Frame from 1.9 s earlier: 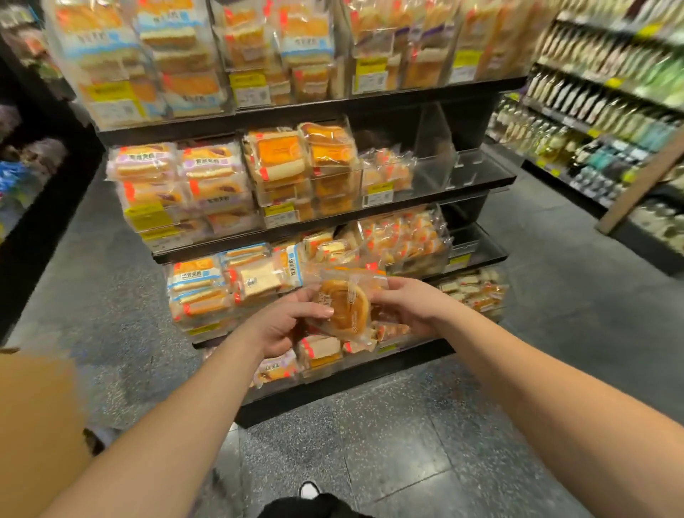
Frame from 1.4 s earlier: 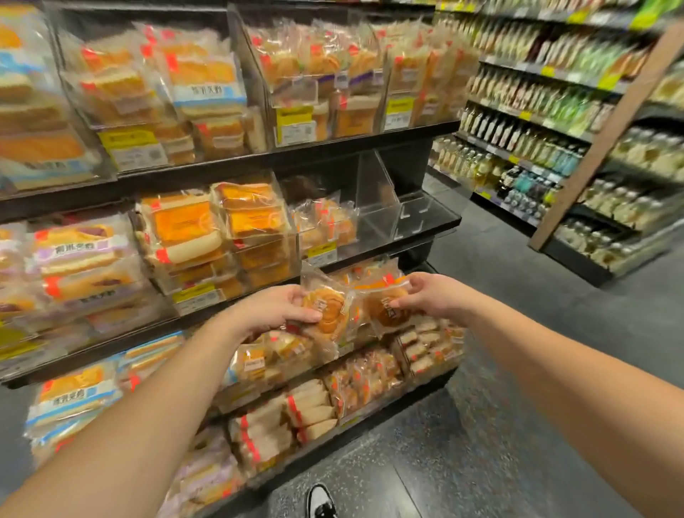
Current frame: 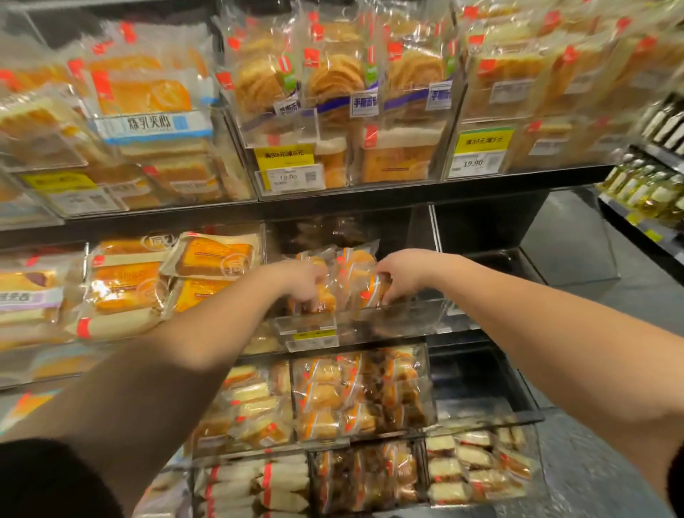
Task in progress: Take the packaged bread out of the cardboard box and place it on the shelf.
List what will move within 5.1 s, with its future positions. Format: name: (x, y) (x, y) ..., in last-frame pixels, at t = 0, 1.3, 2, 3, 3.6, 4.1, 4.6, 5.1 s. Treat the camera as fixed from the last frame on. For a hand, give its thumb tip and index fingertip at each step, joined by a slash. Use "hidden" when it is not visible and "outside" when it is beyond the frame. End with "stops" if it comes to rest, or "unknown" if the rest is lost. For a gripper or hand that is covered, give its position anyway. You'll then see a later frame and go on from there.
round bun in clear wrapper: (318, 297) (315, 318) (301, 328) stops
round bun in clear wrapper: (369, 293) (359, 312) hidden hidden hidden hidden hidden hidden
left hand: (315, 309)/(323, 280) (308, 298)/(308, 298) (199, 372)/(201, 364) outside outside outside outside outside
right hand: (381, 304)/(377, 287) (365, 313)/(357, 296) (273, 336)/(287, 336) outside outside outside outside outside

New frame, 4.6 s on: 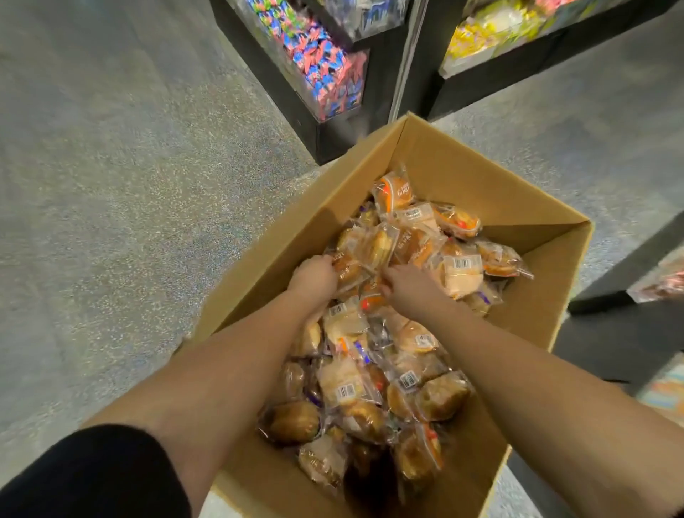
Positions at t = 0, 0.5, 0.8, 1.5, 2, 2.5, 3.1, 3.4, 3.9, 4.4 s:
round bun in clear wrapper: (347, 271) (353, 270) (362, 293) (514, 383) outside hidden hidden hidden hidden hidden
round bun in clear wrapper: (373, 296) (384, 304) (388, 315) (560, 435) outside hidden hidden hidden hidden hidden
left hand: (329, 267)/(330, 270) (357, 292)/(335, 260) (372, 288)/(363, 285) (538, 412)/(510, 367) unknown
right hand: (382, 281)/(386, 281) (382, 320)/(398, 290) (379, 341)/(402, 326) (558, 473)/(564, 413) outside unknown

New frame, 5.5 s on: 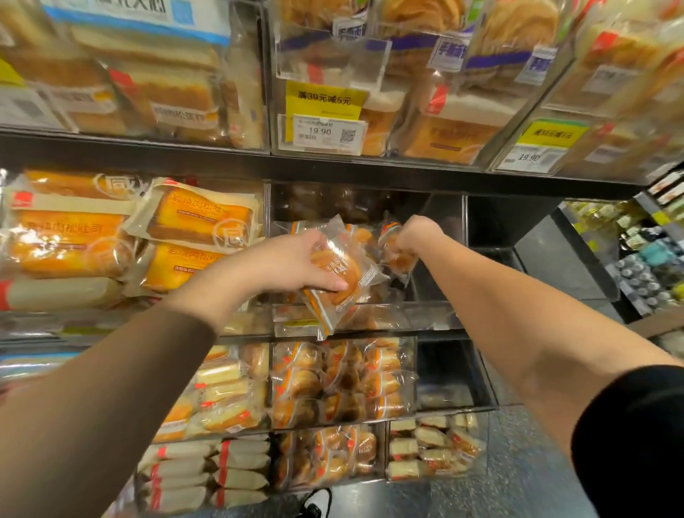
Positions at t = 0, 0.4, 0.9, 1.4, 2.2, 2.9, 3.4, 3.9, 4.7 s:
round bun in clear wrapper: (337, 273) (333, 274) (334, 275) (332, 274) (357, 263) (394, 263) (430, 242) (418, 262) (387, 252)
round bun in clear wrapper: (397, 248) (396, 245) (387, 242) (383, 236) hidden hidden hidden (387, 232) (387, 232)
left hand: (347, 282)/(329, 238) (344, 281)/(330, 239) (344, 281)/(327, 239) (346, 282)/(328, 244) (371, 272)/(351, 232) (393, 254)/(388, 232) (403, 240)/(382, 209) (354, 265)/(350, 248) (378, 254)/(370, 236)
right hand: (390, 246)/(405, 241) (395, 248)/(401, 237) (400, 238)/(389, 226) (407, 235)/(399, 211) (395, 212)/(381, 224) (417, 250)/(414, 199) (422, 246)/(431, 230) (409, 253)/(410, 246) (393, 257)/(393, 250)

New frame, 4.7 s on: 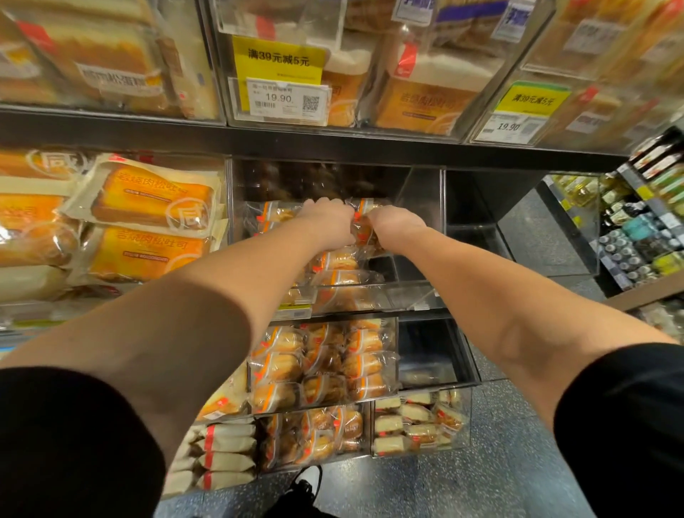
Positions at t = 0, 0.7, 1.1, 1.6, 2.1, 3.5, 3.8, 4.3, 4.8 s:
round bun in clear wrapper: (366, 232) (374, 235) (375, 234) (380, 237) hidden hidden hidden hidden hidden
left hand: (355, 234)/(347, 215) (347, 225)/(340, 222) (337, 222)/(335, 217) (348, 216)/(341, 208) (48, 431)/(55, 415) unknown
right hand: (372, 237)/(372, 229) (380, 234)/(375, 233) (381, 233)/(377, 228) (387, 227)/(386, 228) (178, 377)/(206, 334) outside outside outside outside

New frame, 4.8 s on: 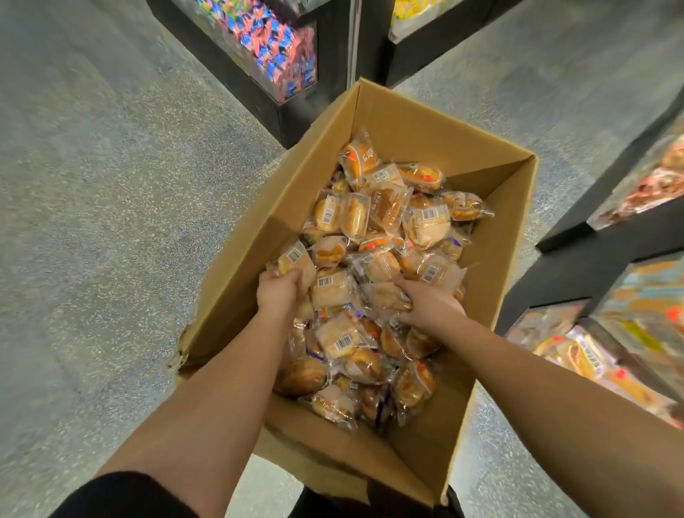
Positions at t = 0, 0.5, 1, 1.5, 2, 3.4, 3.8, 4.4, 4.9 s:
pale bun in barcode wrapper: (295, 265) (408, 290) outside outside outside outside outside outside outside
round bun in clear wrapper: (386, 297) (507, 312) outside outside outside outside outside outside outside
left hand: (298, 267)/(278, 270) (408, 302)/(409, 295) outside outside unknown
right hand: (396, 312)/(393, 277) (530, 335)/(517, 323) outside outside unknown

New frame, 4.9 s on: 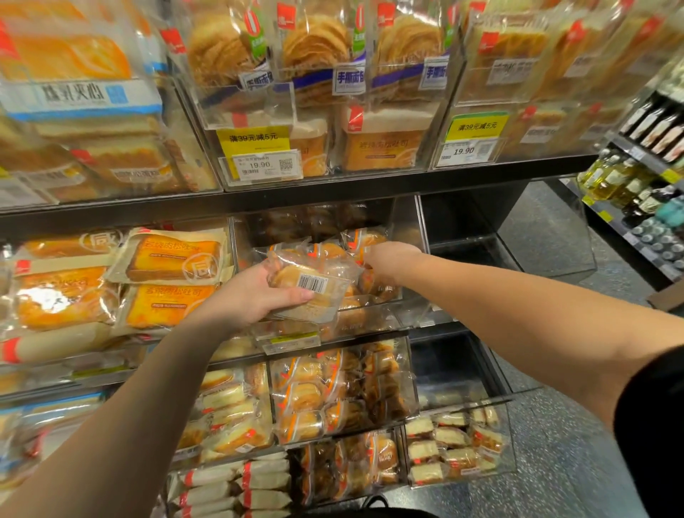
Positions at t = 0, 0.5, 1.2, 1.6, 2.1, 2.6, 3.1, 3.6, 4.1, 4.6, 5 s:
pale bun in barcode wrapper: (307, 285) (358, 259) (391, 254) (409, 259) (390, 283) (387, 288) (392, 290) (389, 293) (388, 307) (388, 307) hidden
left hand: (315, 289)/(297, 262) (341, 278)/(358, 229) (370, 220)/(365, 219) (357, 273)/(353, 272) (319, 307)/(303, 299) (354, 287)/(350, 283) (367, 290)/(360, 291) (364, 301)/(358, 295) (313, 267)/(306, 277) outside outside
right hand: (382, 277)/(377, 272) (361, 237)/(345, 253) (394, 241)/(389, 214) (394, 260)/(392, 242) (374, 278)/(369, 267) (399, 293)/(369, 279) (408, 288)/(396, 273) (407, 284)/(397, 278) (380, 257)/(369, 225) outside/(155, 465) outside

